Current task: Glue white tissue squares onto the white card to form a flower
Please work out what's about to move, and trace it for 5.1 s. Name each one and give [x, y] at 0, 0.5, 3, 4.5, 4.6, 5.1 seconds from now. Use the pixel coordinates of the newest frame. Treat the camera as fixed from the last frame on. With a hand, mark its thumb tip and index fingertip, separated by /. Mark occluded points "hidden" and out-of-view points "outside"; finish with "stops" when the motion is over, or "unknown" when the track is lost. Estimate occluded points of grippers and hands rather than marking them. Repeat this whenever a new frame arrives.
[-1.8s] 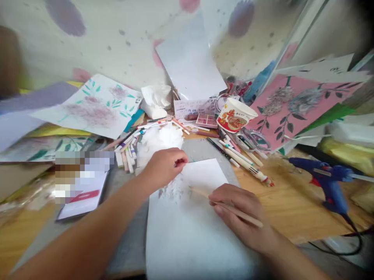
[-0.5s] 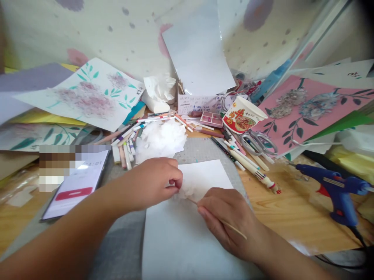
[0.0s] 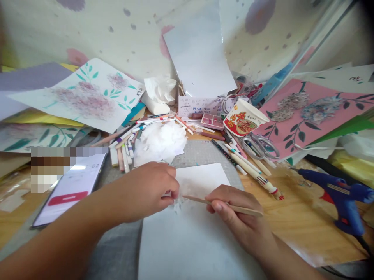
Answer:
wooden craft stick: [222, 205] [221, 210] [225, 201] [239, 195] stops
white tissue square: hidden hidden hidden [159, 164] [161, 167] [167, 170]
left hand: [169, 197]/[171, 207] [161, 207]/[173, 214] [168, 199]/[177, 206] [165, 167]/[165, 168] [164, 171]/[164, 170] [169, 158]/[164, 163]
right hand: [213, 203]/[207, 210] [216, 204]/[214, 221] [216, 194]/[214, 209] [234, 185]/[224, 198] stops

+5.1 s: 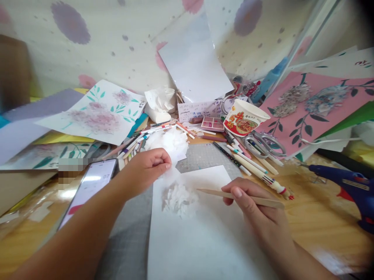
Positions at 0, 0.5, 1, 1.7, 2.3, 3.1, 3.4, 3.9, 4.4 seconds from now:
wooden craft stick: [238, 197] [257, 211] [225, 212] [227, 226] [228, 221] [240, 217] [238, 218] [241, 213] [236, 209]
white tissue square: [170, 176] [190, 209] [189, 207] [185, 207] hidden hidden hidden hidden hidden
white tissue square: hidden hidden hidden hidden hidden [161, 173] [161, 174] [163, 171] [186, 205]
left hand: [170, 164]/[167, 170] [192, 194]/[189, 200] [190, 195]/[189, 202] [174, 213]/[171, 223] unknown
right hand: [232, 188]/[225, 201] [261, 206]/[241, 206] [212, 205]/[212, 221] [213, 227]/[207, 228] [215, 220]/[207, 223] [227, 211]/[220, 215] [226, 214]/[218, 212] [229, 208]/[221, 208] [224, 205]/[223, 215]

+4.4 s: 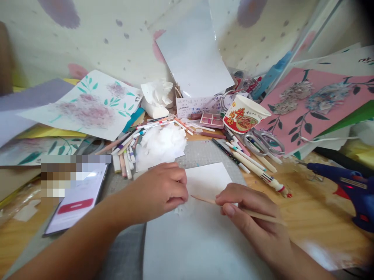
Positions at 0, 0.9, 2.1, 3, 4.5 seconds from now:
wooden craft stick: [237, 209] [220, 198] [227, 191] [232, 194] [209, 204]
white tissue square: [184, 204] [178, 196] [169, 184] hidden hidden
white tissue square: hidden hidden hidden [175, 161] [179, 202]
left hand: [184, 194]/[180, 206] [182, 202]/[186, 200] [173, 186]/[174, 184] [173, 159]/[174, 155] [173, 197]/[175, 205]
right hand: [225, 205]/[223, 215] [209, 191]/[211, 207] [221, 183]/[215, 194] [226, 184]/[219, 197] [188, 200]/[205, 218]

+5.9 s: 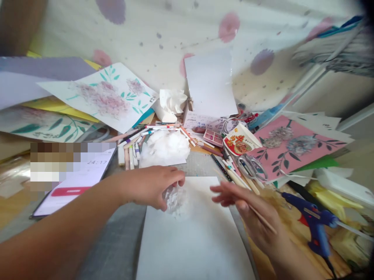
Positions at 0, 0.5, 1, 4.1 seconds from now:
wooden craft stick: [257, 214] [279, 251] outside [225, 183]
white card with tissue flower: [193, 232] [199, 237] [204, 241] [186, 189]
left hand: [162, 206]/[177, 190] [179, 187]/[180, 177] [179, 187]/[180, 178] [176, 207]/[177, 216]

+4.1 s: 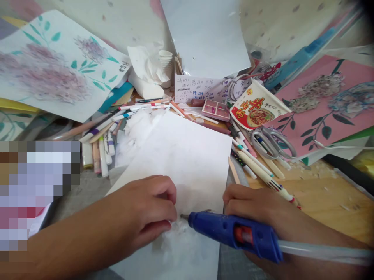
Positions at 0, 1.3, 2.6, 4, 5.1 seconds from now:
blue hot glue gun: hidden [250, 231] [238, 226] [246, 225] [232, 204]
white card with tissue flower: [178, 191] [166, 202] stops
left hand: [165, 218]/[167, 231] [165, 222]/[167, 230] [164, 224]/[167, 233] [163, 224]/[175, 229] [164, 199]/[176, 206]

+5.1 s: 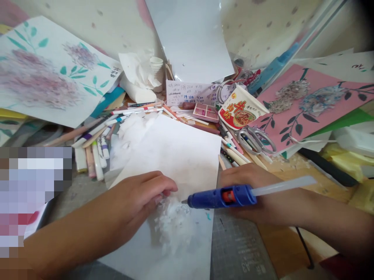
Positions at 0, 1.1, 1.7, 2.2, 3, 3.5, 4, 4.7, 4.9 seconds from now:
wooden craft stick: [222, 163] [222, 163] [222, 163] [222, 163] [222, 163] [222, 163] [221, 155] [219, 144] [221, 143]
blue hot glue gun: [223, 198] hidden [227, 202] [223, 198] [308, 206] [326, 176] [340, 186] stops
white card with tissue flower: [167, 191] [167, 191] [167, 191] [167, 191] [167, 191] [167, 191] [173, 198] stops
white tissue square: hidden hidden hidden hidden hidden hidden hidden [120, 117] [137, 148]
left hand: [160, 196]/[172, 202] [162, 193]/[171, 199] [163, 192]/[171, 198] [158, 188]/[167, 193] [141, 166]/[150, 164] [136, 161]/[141, 156] [118, 153]/[132, 154] [123, 120]/[125, 118] [134, 145]/[142, 143]

